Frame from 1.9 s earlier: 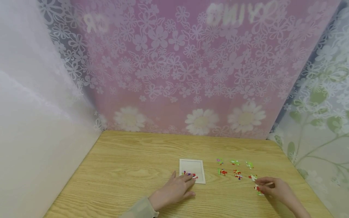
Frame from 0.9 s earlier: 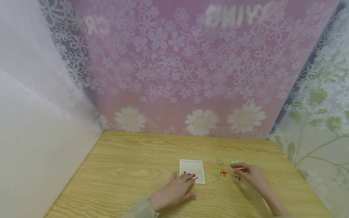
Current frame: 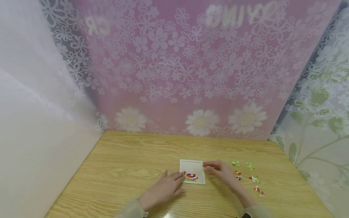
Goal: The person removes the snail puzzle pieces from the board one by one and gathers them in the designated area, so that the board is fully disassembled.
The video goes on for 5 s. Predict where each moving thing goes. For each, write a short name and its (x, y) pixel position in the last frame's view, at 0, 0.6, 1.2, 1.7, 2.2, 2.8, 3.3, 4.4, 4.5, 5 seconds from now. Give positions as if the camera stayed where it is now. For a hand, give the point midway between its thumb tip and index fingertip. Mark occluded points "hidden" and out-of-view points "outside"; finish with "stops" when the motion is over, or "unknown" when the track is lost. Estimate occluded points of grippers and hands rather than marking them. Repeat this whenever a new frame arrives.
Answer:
red and purple striped puzzle piece: (191, 177) (191, 177) (191, 177) (190, 177) (191, 177) (197, 169) (208, 167) (240, 178) (240, 182) (240, 187)
right hand: (208, 165) (199, 168) (197, 172) (195, 173) (196, 175) (201, 167) (211, 164) (241, 177) (241, 180) (242, 186)

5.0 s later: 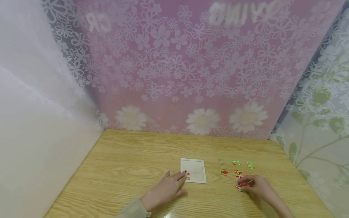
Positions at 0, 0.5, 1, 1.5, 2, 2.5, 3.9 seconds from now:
right hand: (242, 185) (243, 181) (236, 169) (222, 166) (208, 163) (197, 163) (189, 169)

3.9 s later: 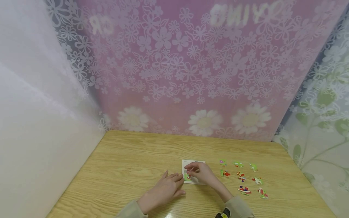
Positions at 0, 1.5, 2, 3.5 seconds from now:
green puzzle piece with red spots: (187, 177) (203, 169) (216, 172) (226, 187)
right hand: (190, 171) (205, 165) (219, 168) (227, 185)

